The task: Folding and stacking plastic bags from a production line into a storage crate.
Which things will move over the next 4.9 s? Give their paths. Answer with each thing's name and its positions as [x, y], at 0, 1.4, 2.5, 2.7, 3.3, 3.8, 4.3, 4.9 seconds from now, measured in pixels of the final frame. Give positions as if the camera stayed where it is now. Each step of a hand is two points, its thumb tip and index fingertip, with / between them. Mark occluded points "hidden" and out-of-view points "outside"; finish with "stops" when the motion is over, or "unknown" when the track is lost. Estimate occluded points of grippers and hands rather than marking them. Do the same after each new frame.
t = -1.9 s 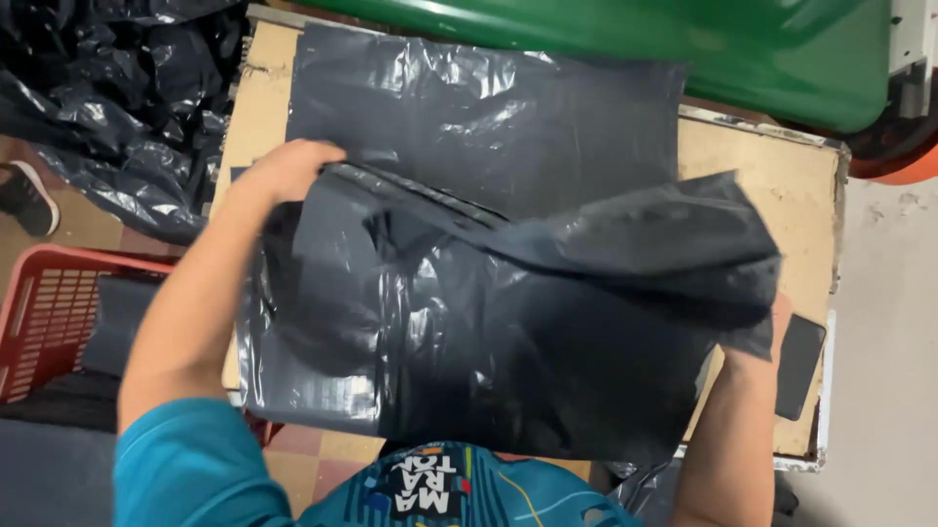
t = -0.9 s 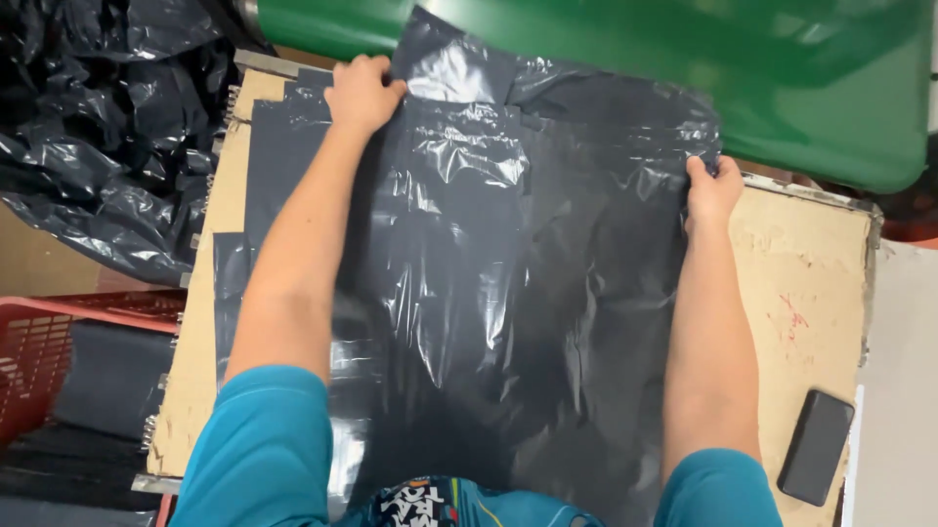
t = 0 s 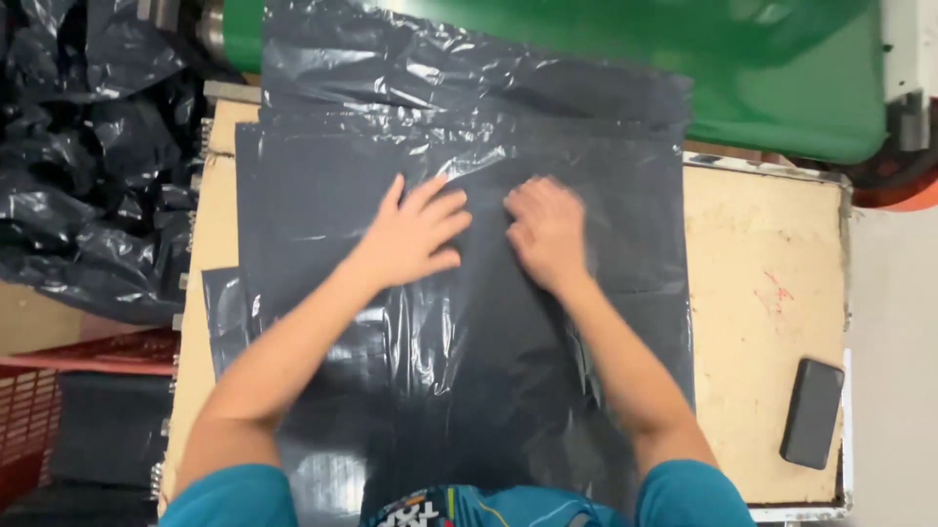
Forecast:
bunch of black plastic bags: [469, 278] [457, 299] [460, 397] [475, 405] [490, 371] [480, 350] [469, 362] [450, 361]
left hand: [460, 258]/[466, 215] [527, 332]/[524, 277] [172, 271]/[262, 235] [219, 295]/[249, 273] [306, 256]/[295, 240] [298, 226]/[298, 218] [280, 353]/[276, 350] [441, 401]/[437, 360]
right hand: [510, 216]/[506, 196] [624, 197]/[672, 173] [680, 316]/[669, 322] [692, 317]/[665, 320] [670, 243]/[669, 243] [701, 244]/[705, 246] [685, 366]/[673, 348] [509, 392]/[517, 358]

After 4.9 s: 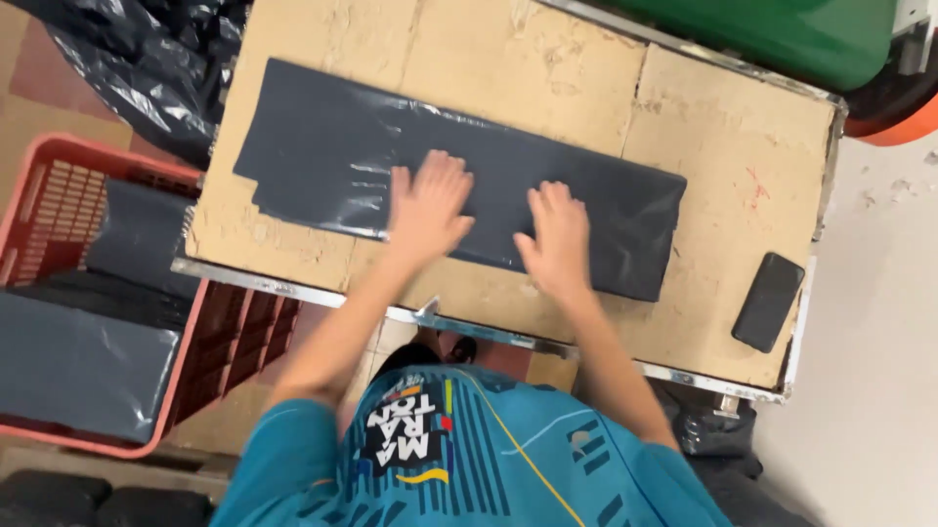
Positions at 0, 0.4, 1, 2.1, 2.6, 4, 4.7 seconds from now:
bunch of black plastic bags: [462, 183] [470, 180] [488, 244] [588, 207] [567, 215] [10, 398] outside
left hand: [446, 226]/[450, 178] [387, 160]/[360, 113] [449, 323]/[431, 313] [585, 143]/[621, 121] [599, 131]/[592, 123] outside outside
right hand: [514, 231]/[529, 188] [602, 199]/[637, 171] [431, 320]/[432, 303] [653, 231]/[695, 185] [656, 214]/[669, 198] [142, 361]/[137, 326] [44, 384]/[34, 338]

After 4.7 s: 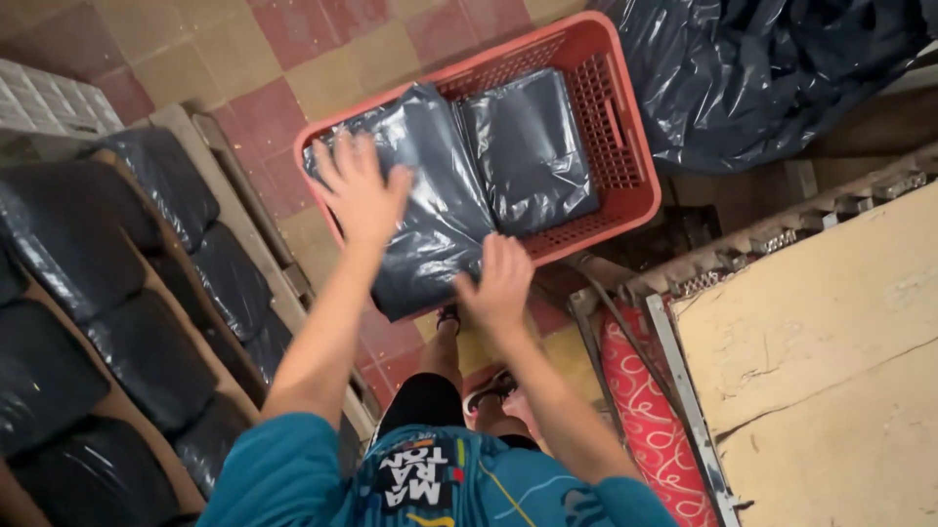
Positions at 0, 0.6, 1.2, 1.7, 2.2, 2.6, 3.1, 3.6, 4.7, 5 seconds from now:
bunch of black plastic bags: [410, 202] [408, 201] [426, 224] hidden hidden hidden hidden hidden [480, 259] [480, 259]
left hand: [401, 171]/[367, 139] [454, 186]/[391, 128] [497, 234]/[452, 183] [814, 489]/[837, 446] [806, 515]/[832, 478] [863, 451]/[879, 411] outside outside outside outside
right hand: [453, 274]/[487, 236] [404, 309]/[435, 241] [590, 438]/[602, 394] outside outside outside outside outside outside outside

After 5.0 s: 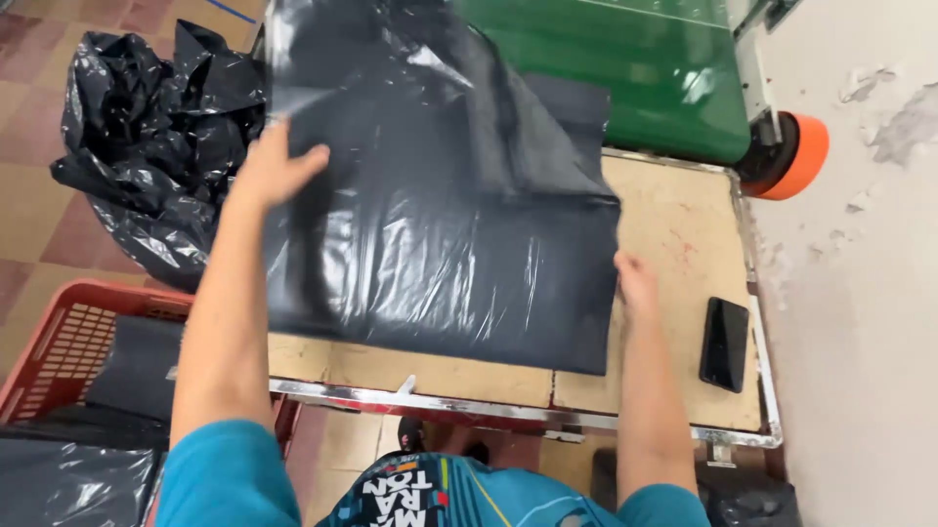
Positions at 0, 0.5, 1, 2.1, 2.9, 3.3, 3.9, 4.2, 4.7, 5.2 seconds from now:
bunch of black plastic bags: [440, 212] [442, 198] [430, 241] [451, 218] [447, 265] [446, 263] [438, 236] [438, 250] [441, 245] [451, 248]
left hand: [329, 146]/[293, 90] [283, 282]/[272, 282] [262, 349]/[247, 353] [440, 200]/[433, 177] [310, 177]/[303, 177] [348, 181]/[343, 163] [297, 245]/[292, 241] [314, 320]/[317, 304] [423, 308]/[422, 279] [426, 267]/[417, 231]
right hand: [616, 257]/[618, 261] [601, 317]/[610, 325] [606, 385]/[613, 390] [580, 162]/[593, 148] [603, 247]/[593, 244] [569, 212]/[570, 193] [615, 283]/[613, 274] [577, 331]/[570, 309] [439, 320]/[450, 287] [467, 262]/[485, 229]

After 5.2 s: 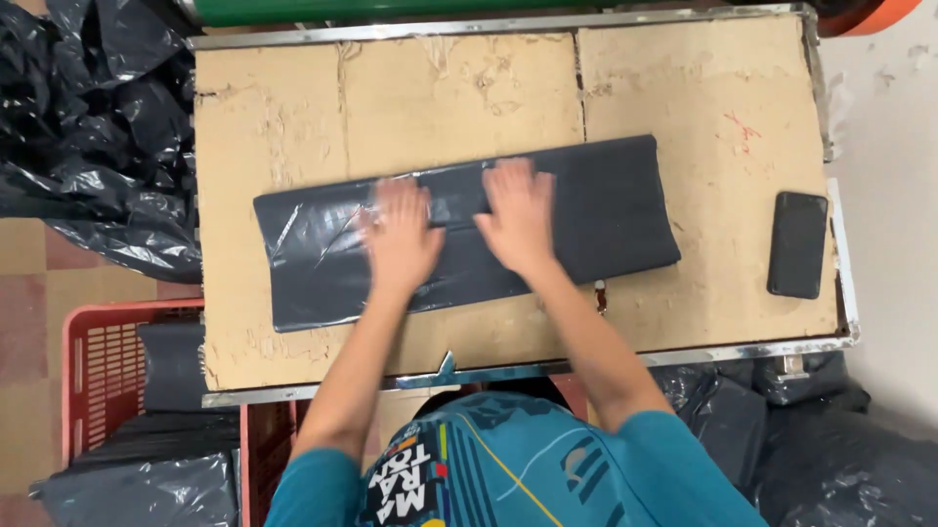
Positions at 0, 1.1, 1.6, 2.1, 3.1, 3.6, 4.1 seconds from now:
bunch of black plastic bags: [463, 231] [502, 263] [546, 226] [534, 240] [634, 182] [368, 131] [367, 134]
left hand: [435, 236]/[414, 196] [474, 288]/[474, 293] [474, 244]/[467, 249] [511, 215]/[494, 218] [599, 190]/[588, 162] [281, 134]/[272, 131] [292, 131]/[280, 122]
right hand: [481, 217]/[496, 173] [486, 348]/[484, 333] [564, 319]/[562, 303] [596, 299]/[596, 293] [609, 268]/[620, 248] [462, 156]/[461, 131] [439, 131]/[435, 114]

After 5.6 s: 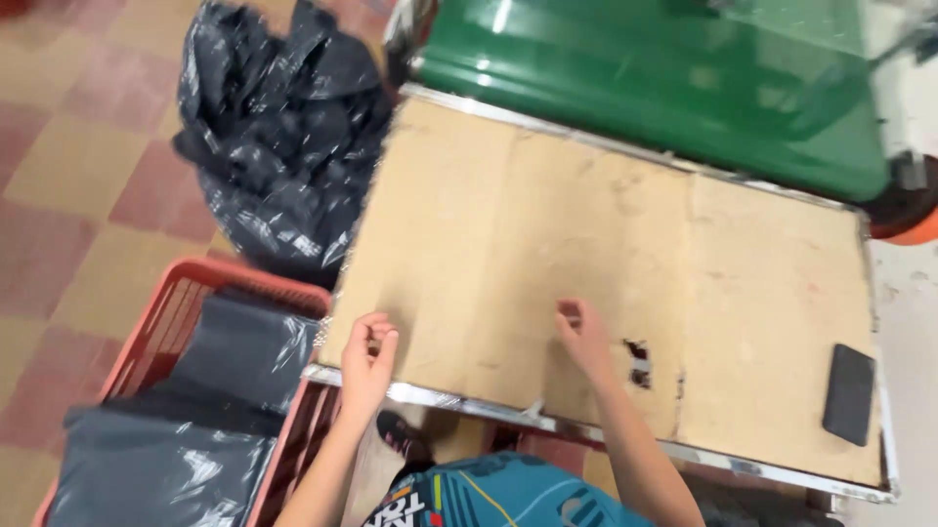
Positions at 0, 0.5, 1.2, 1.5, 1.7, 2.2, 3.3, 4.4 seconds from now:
left hand: [395, 335]/[389, 320] [520, 308]/[513, 298] [513, 319]/[510, 309] [507, 320]/[504, 311] [507, 320]/[505, 311] [505, 323]/[503, 315] [498, 316]/[502, 318] [513, 299]/[510, 296]
right hand: [559, 316]/[563, 305] [691, 348]/[705, 328] [688, 344]/[701, 326] [681, 343]/[697, 324] [681, 342]/[698, 321] [652, 371]/[681, 339] [660, 318]/[685, 298] [669, 318]/[691, 299]

